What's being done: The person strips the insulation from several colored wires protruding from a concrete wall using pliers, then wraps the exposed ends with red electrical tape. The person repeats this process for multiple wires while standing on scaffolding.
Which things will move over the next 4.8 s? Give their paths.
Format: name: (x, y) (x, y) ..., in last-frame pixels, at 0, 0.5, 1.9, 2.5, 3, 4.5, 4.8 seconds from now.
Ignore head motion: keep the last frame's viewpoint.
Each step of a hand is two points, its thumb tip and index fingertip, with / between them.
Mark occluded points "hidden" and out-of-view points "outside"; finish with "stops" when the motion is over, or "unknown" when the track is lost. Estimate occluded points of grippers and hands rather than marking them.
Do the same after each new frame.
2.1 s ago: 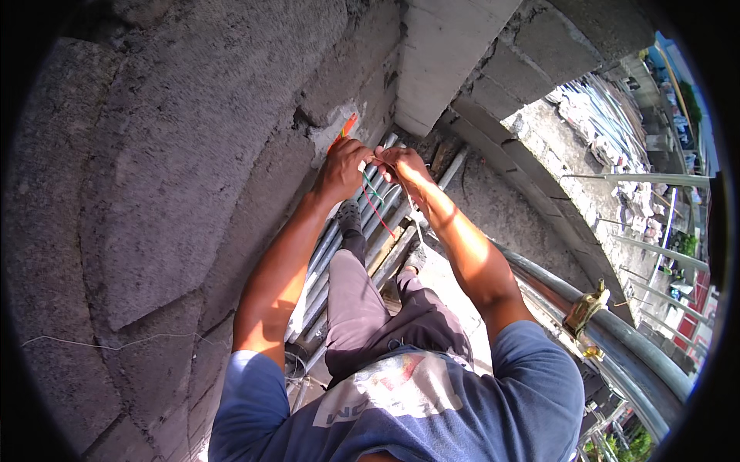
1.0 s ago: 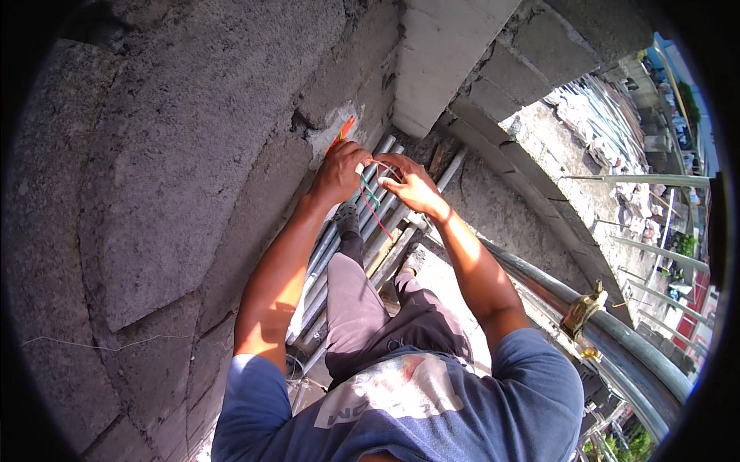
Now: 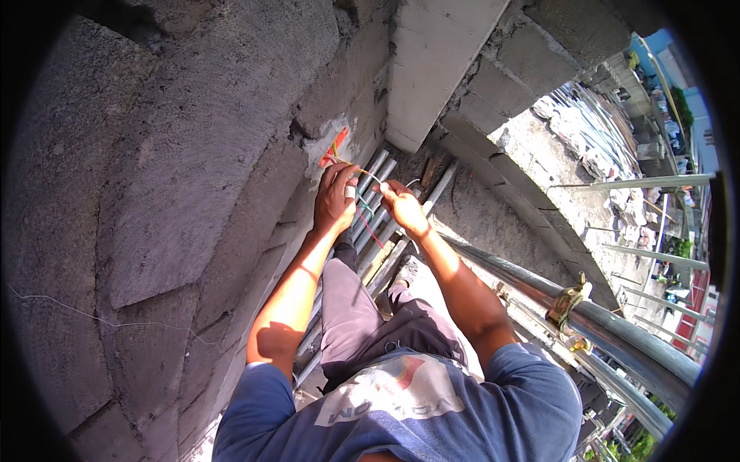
pliers with orange and blue handles: hidden hidden (420, 208) (385, 207) (389, 203) (429, 256) (435, 244)
bunch of colored electrical wires: (363, 199) (352, 184) (360, 190) (359, 181) (358, 178) (357, 187) (356, 193)
left hand: (351, 183)/(353, 166) (357, 180)/(361, 180) (361, 182)/(360, 173) (363, 181)/(364, 175) (364, 178)/(366, 173) (361, 188)/(364, 183) (353, 203)/(354, 198)
right hand: (382, 184)/(375, 189) (373, 220)/(379, 221) (418, 244)/(422, 236) (390, 238)/(383, 224) (394, 233)/(395, 220) (426, 270)/(423, 269) (449, 252)/(435, 249)

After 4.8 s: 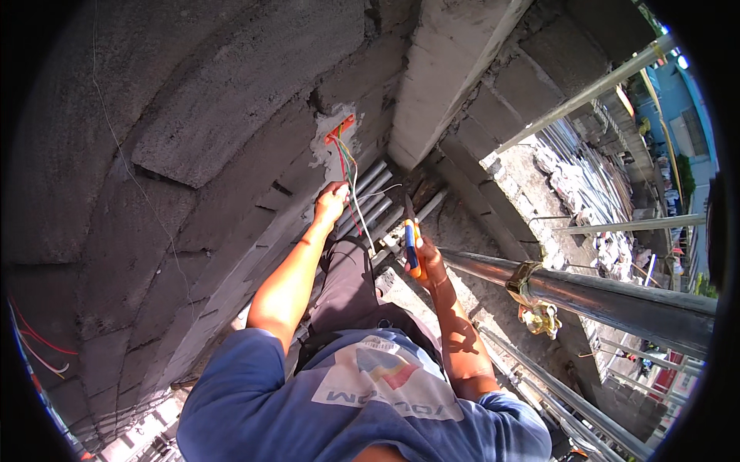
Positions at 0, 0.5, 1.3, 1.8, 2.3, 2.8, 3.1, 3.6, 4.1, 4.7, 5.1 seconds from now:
pliers with orange and blue handles: (412, 234) (409, 250) (415, 221) (373, 200) (371, 199) (368, 208) (362, 213) (382, 252) (396, 180) (394, 178) (384, 194)
left hand: (345, 188)/(346, 185) (346, 160)/(353, 156) (339, 155)/(345, 156) (340, 156)/(349, 157) (341, 157)/(348, 159) (339, 159)/(346, 161) (339, 159)/(347, 160) (351, 154)/(358, 152) (347, 155)/(357, 152) (347, 156)/(356, 154) (343, 156)/(351, 158)
right hand: (424, 243)/(411, 240) (405, 266)/(398, 253) (418, 248)/(420, 227) (380, 230)/(381, 211) (380, 227)/(381, 208) (380, 228)/(363, 218) (373, 242)/(365, 230) (407, 276)/(402, 260) (410, 197)/(408, 181) (409, 195)/(409, 180) (395, 216)/(390, 204)

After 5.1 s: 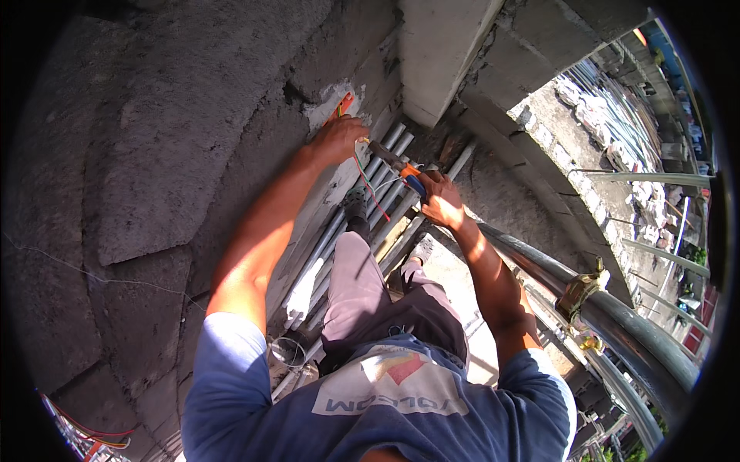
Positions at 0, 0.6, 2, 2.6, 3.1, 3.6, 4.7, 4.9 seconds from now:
pliers with orange and blue handles: (407, 172) (430, 178) (394, 207) (417, 172) (421, 190) (457, 181) (417, 164) (416, 167)
left hand: (351, 139)/(360, 140) (351, 141)/(362, 140) (346, 141)/(354, 142) (357, 128)/(350, 134) (352, 134)/(355, 138) (390, 205)/(402, 194) (386, 164)/(388, 155) (356, 134)/(364, 133)
right hand: (423, 195)/(416, 183) (431, 213)/(426, 187) (411, 232)/(391, 218) (442, 202)/(431, 173) (434, 231)/(434, 216) (426, 234)/(441, 216) (437, 181)/(434, 164) (431, 184)/(430, 173)

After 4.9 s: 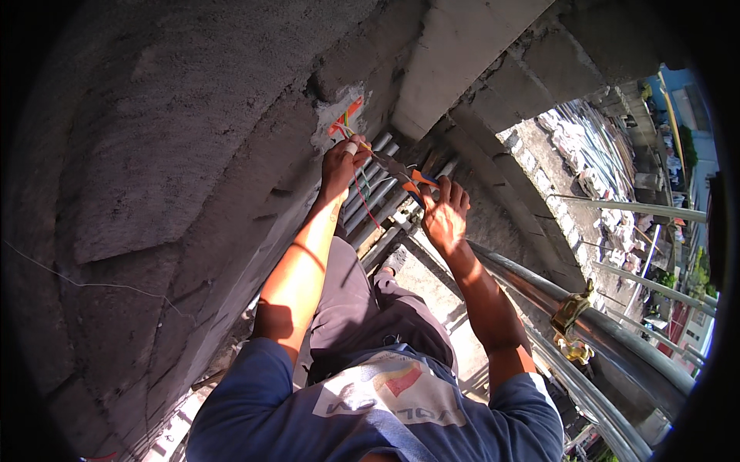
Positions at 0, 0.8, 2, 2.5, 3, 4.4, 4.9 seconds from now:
pliers with orange and blue handles: (413, 180) (437, 205) (402, 186) (370, 215) (443, 219) (375, 218) (407, 263)
bunch of colored electrical wires: (361, 165) (364, 167) (359, 167) (351, 155) (362, 166) (354, 152) (361, 168)
left hand: (356, 139)/(363, 139) (352, 136)/(361, 136) (352, 133)/(359, 137) (345, 134)/(351, 135) (349, 135)/(357, 137) (344, 132)/(351, 136) (345, 156)/(364, 153)
right hand: (426, 198)/(426, 187) (441, 240)/(439, 214) (420, 213)/(413, 191) (394, 243)/(379, 242) (442, 254)/(442, 233) (394, 247)/(384, 244) (413, 292)/(408, 288)

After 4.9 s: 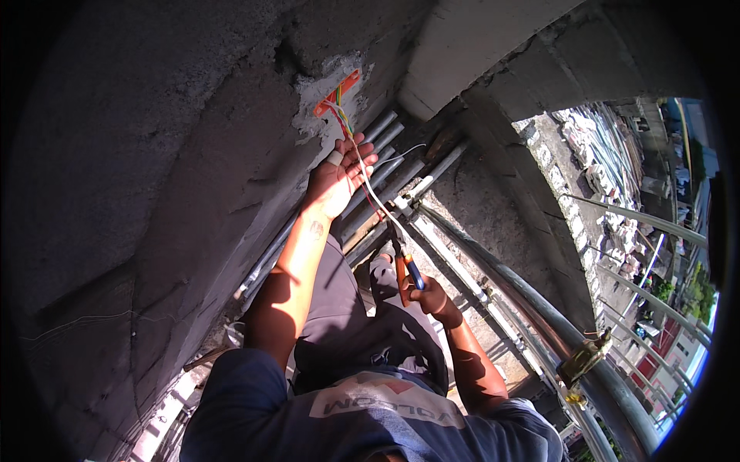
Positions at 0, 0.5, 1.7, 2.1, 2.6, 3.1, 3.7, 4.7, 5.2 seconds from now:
pliers with orange and blue handles: (404, 261) (468, 280) hidden hidden hidden hidden hidden hidden hidden
roll of red electrical tape: hidden hidden hidden hidden (435, 329) (413, 299) (372, 156) (341, 144) (326, 139)
bunch of colored electrical wires: (356, 155) (358, 139) (355, 148) (354, 152) (362, 225) (362, 225) (351, 154) (362, 192) (348, 167)
left hand: (337, 140)/(361, 138) (368, 144)/(370, 136) (355, 171)/(364, 167) (366, 158)/(363, 151) (374, 381)/(385, 291) (381, 299)/(377, 291) (349, 163)/(342, 156) (362, 170)/(352, 163) (351, 166)/(347, 163)
right hand: (408, 295)/(404, 288) (446, 314)/(449, 304) unknown

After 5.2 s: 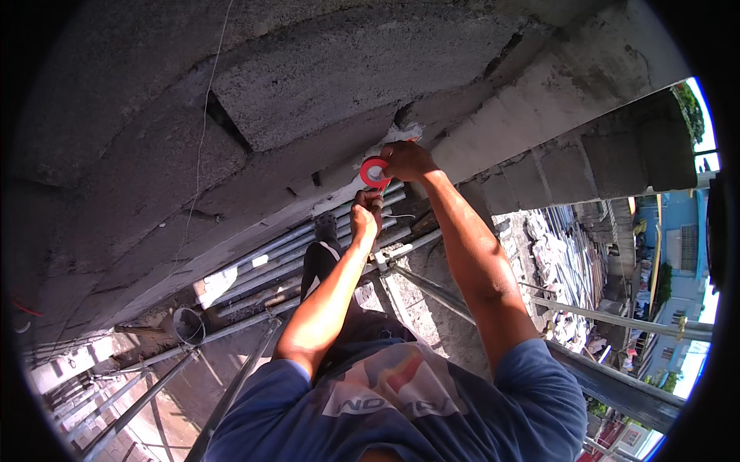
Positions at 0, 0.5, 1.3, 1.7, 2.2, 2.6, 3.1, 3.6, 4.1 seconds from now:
roll of red electrical tape: (375, 172) (388, 190) (404, 178) (378, 186) (392, 159) (393, 185) (374, 176) (398, 183) (403, 179)
bunch of colored electrical wires: (382, 196) (389, 192) (388, 192) (392, 185) (387, 190) (393, 183) (390, 196) (394, 180) (393, 182)
left hand: (378, 199)/(376, 196) (382, 195)/(391, 195) (378, 195)/(384, 194) (387, 193)/(396, 192) (373, 192)/(379, 180) (387, 194)/(397, 193) (391, 196)/(394, 187) (394, 189)/(401, 188) (405, 189)/(407, 189)
right hand: (385, 175)/(386, 163) (391, 188)/(385, 183) (411, 182)/(414, 169) (383, 192)/(381, 181) (397, 163)/(401, 149) (393, 190)/(392, 186) (389, 175)/(387, 158) (398, 186)/(396, 180) (407, 159)/(406, 155)

